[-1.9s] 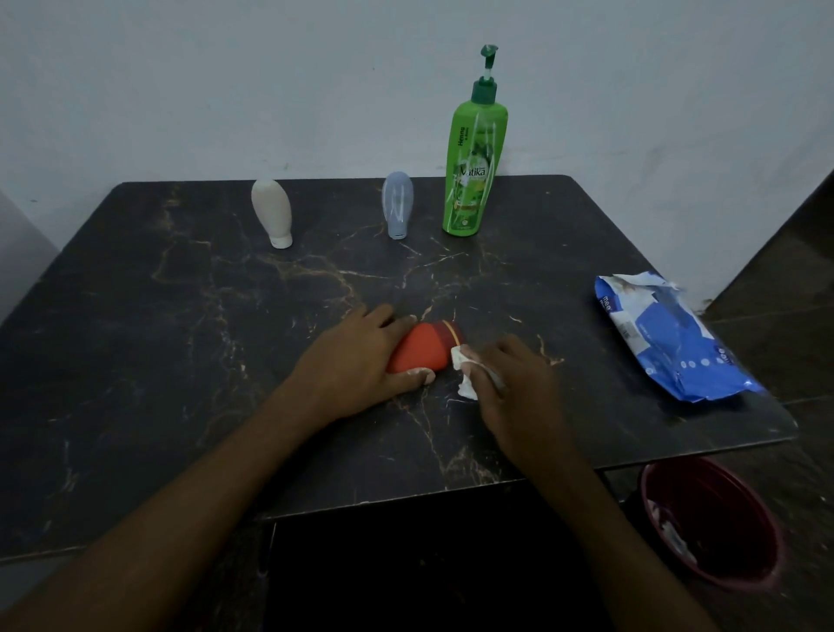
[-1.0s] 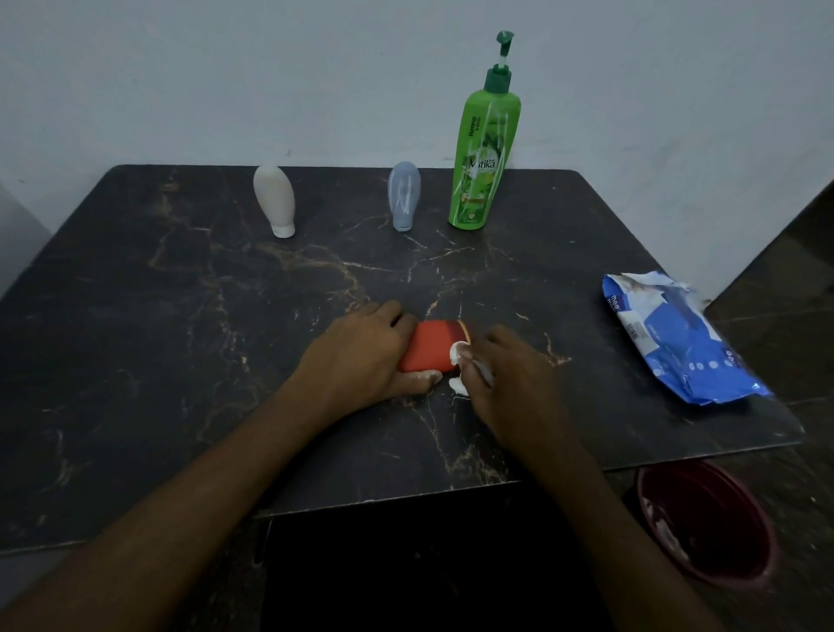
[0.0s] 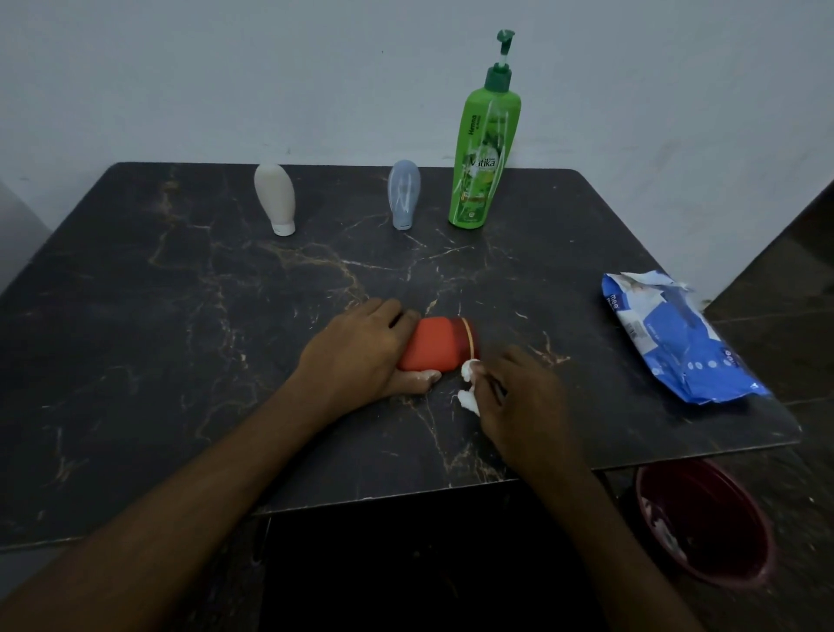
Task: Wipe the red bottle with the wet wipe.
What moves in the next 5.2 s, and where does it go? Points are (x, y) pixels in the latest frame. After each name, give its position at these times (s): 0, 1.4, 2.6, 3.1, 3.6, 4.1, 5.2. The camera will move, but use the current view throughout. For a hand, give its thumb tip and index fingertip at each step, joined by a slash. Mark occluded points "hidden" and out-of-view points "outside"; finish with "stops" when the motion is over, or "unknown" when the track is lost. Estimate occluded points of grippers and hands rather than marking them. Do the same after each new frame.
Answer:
white wet wipe: (470, 386) (463, 336) (472, 379) (460, 358) (466, 339) (471, 378) (499, 379)
left hand: (438, 373)/(408, 313) (440, 364)/(420, 328) (460, 384)/(419, 336) (460, 388)/(422, 333) (462, 386)/(421, 331) (459, 384)/(421, 333) (457, 381)/(426, 321)
right hand: (479, 375)/(476, 381) (461, 342)/(465, 314) (468, 385)/(472, 362) (456, 359)/(463, 330) (466, 332)/(463, 314) (462, 388)/(470, 364) (513, 371)/(497, 361)

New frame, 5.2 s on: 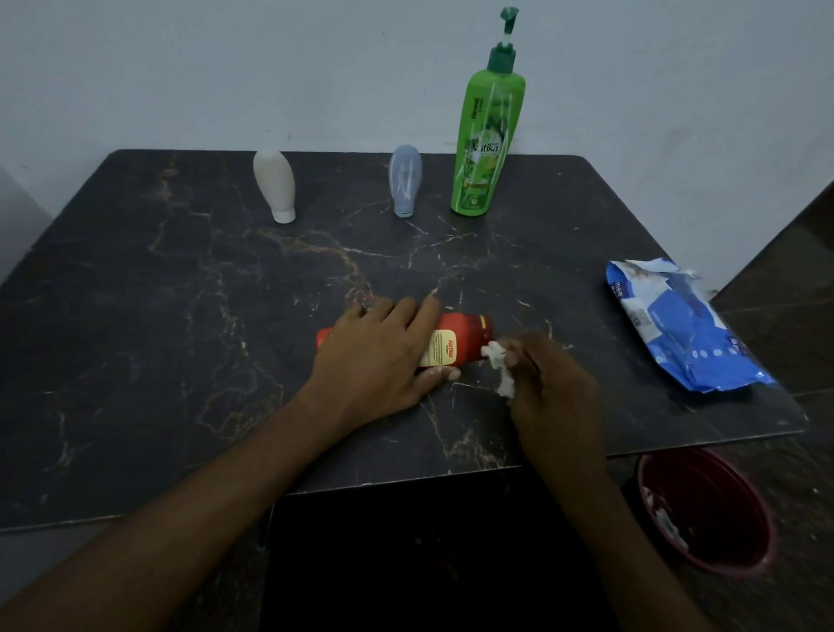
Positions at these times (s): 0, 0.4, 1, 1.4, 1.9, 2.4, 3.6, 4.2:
red shampoo bottle: (407, 344) (401, 340) (399, 326) (387, 312) (383, 312) (382, 317) (372, 308) (320, 278)
white wet wipe: (499, 366) (504, 346) (516, 301) (487, 302) (478, 300) (434, 312) (396, 339) (412, 349)
left hand: (457, 368)/(427, 308) (443, 353)/(424, 321) (438, 337)/(410, 317) (417, 324)/(405, 281) (414, 319)/(400, 294) (426, 319)/(406, 298) (391, 301)/(393, 291) (291, 232)/(325, 239)
right hand: (514, 358)/(497, 348) (509, 340)/(500, 321) (523, 283)/(513, 284) (469, 293)/(471, 269) (458, 278)/(462, 270) (427, 301)/(419, 292) (403, 300)/(400, 293) (406, 331)/(401, 314)

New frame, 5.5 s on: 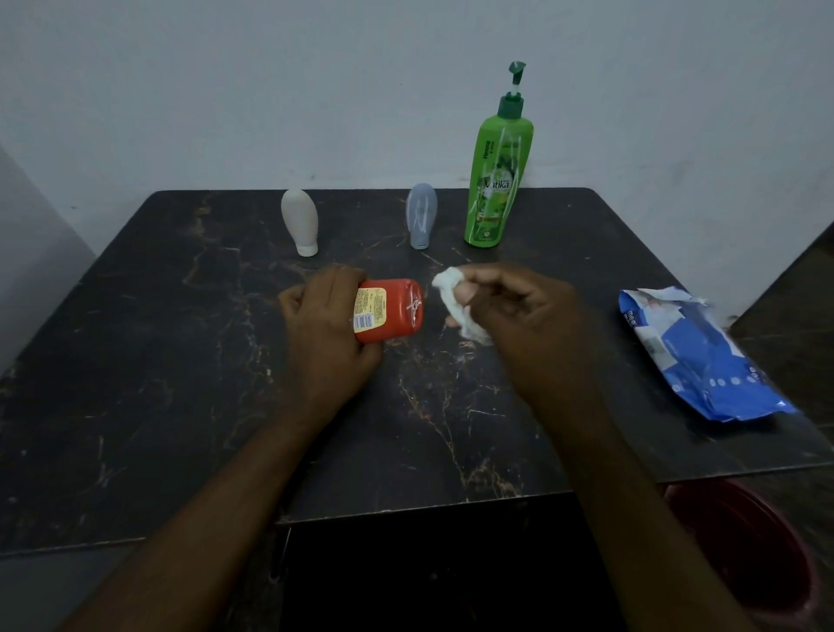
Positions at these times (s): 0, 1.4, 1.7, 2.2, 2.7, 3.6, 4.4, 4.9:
red shampoo bottle: (358, 310) (366, 324) (367, 322) (366, 324) (374, 327) (369, 323) (377, 330) (380, 327)
white wet wipe: (459, 302) (449, 334) (443, 326) (439, 356) (455, 336) (436, 361) (457, 316) (459, 343)
left hand: (383, 327)/(365, 283) (397, 337)/(390, 301) (394, 339)/(389, 298) (399, 340)/(389, 304) (403, 353)/(392, 308) (394, 345)/(385, 302) (398, 355)/(392, 307) (403, 348)/(401, 297)
right hand: (467, 286)/(460, 266) (430, 309)/(434, 308) (432, 302)/(435, 303) (423, 332)/(428, 333) (451, 298)/(450, 306) (425, 333)/(432, 331) (460, 286)/(460, 288) (431, 329)/(430, 330)

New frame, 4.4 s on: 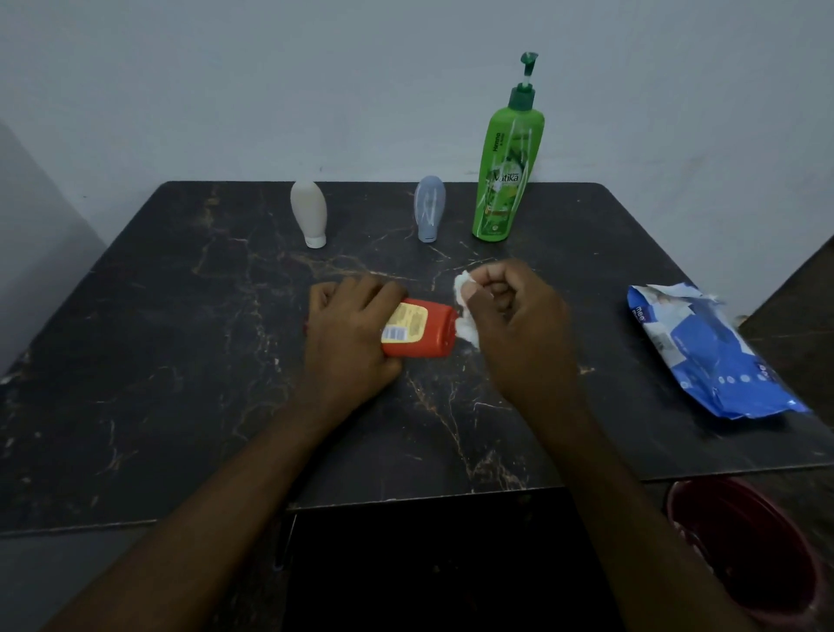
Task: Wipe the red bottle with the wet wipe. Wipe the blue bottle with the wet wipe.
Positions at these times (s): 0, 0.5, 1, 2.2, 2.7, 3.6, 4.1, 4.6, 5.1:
red shampoo bottle: (384, 322) (388, 318) (393, 273) (366, 186) (377, 189) stops
white wet wipe: (465, 308) (467, 334) (473, 313) (425, 252) (429, 250) (434, 249) (454, 240) (466, 249) (488, 339)
small translucent blue bottle: (429, 208) (429, 208) (429, 208) (429, 208) (429, 208) (429, 208) (430, 220) (441, 231) (465, 305)
left hand: (405, 347)/(400, 299) (410, 340)/(409, 289) (354, 224)/(342, 212) (377, 147)/(373, 124) (387, 152)/(381, 128) (404, 145)/(396, 88) (434, 188)/(442, 174) (439, 204)/(450, 192) (478, 266)/(484, 250)
right hand: (469, 278)/(469, 280) (439, 321)/(438, 321) (453, 299)/(454, 297) (419, 244)/(418, 244) (426, 244)/(424, 239) (429, 240)/(427, 237) (452, 232)/(452, 228) (460, 240)/(458, 232) (479, 328)/(467, 321)

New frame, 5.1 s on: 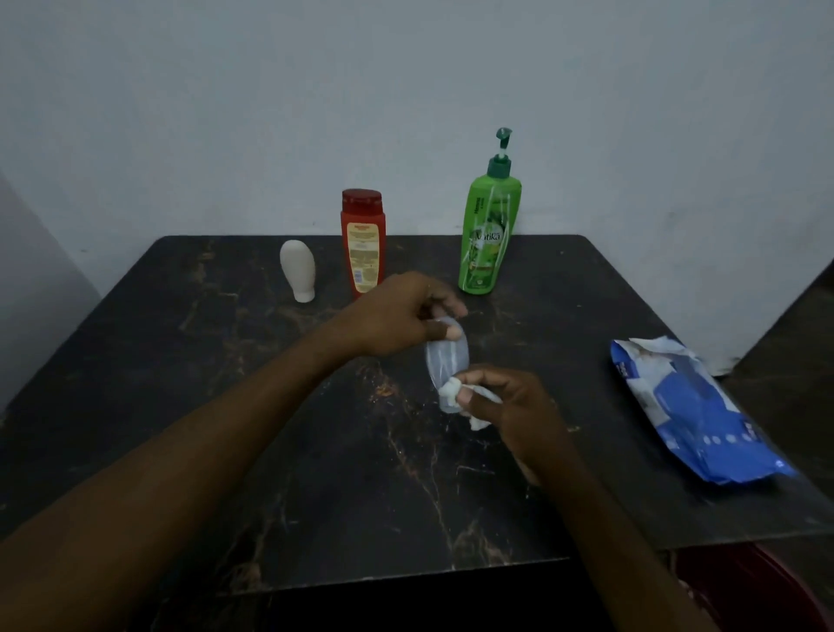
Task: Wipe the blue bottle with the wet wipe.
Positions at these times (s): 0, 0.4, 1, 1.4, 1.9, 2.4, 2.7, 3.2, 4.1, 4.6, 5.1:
white wet wipe: (469, 400) (470, 416) (500, 429) (488, 427) (454, 446) (467, 443) (458, 445) (458, 439) (500, 416) (493, 418) (497, 429)
small translucent blue bottle: (447, 364) (460, 377) (446, 411) (448, 412) (446, 411) (447, 412) (446, 413) (447, 413) (450, 421) stops
left hand: (458, 327)/(464, 310) (458, 447)/(448, 369) (424, 427)/(425, 403) (428, 437)/(425, 405) (427, 439)/(423, 403) (430, 438)/(423, 405) (430, 437)/(424, 405) (429, 445)/(423, 412) stops
right hand: (460, 389)/(448, 382) (464, 402)/(451, 394) (492, 415)/(491, 401) (478, 417)/(479, 414) (444, 430)/(442, 431) (459, 432)/(454, 431) (455, 432)/(448, 428) (453, 426)/(446, 419) (495, 398)/(493, 404) (487, 404)/(486, 405) (495, 411)/(496, 419)

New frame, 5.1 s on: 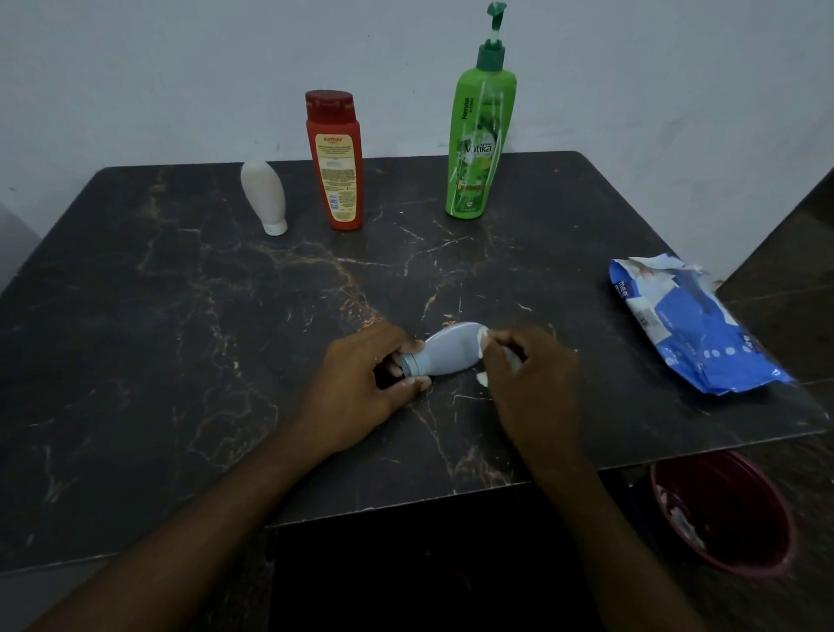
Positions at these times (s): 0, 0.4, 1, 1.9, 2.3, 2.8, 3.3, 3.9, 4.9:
white wet wipe: (494, 356) (484, 344) (497, 350) (431, 368) (486, 349) (478, 350) (444, 360) (498, 365) (482, 375)
left hand: (426, 381)/(416, 347) (427, 383)/(418, 351) (417, 370)/(421, 342) (413, 362)/(414, 333) (418, 363)/(414, 328) (421, 365)/(415, 332) stops
right hand: (492, 337)/(492, 346) (482, 325)/(481, 331) (494, 331)/(493, 327) (426, 352)/(417, 344) (498, 328)/(497, 324) (492, 329)/(485, 328) (435, 343)/(429, 333) (501, 342)/(498, 341) (478, 352)/(476, 355)

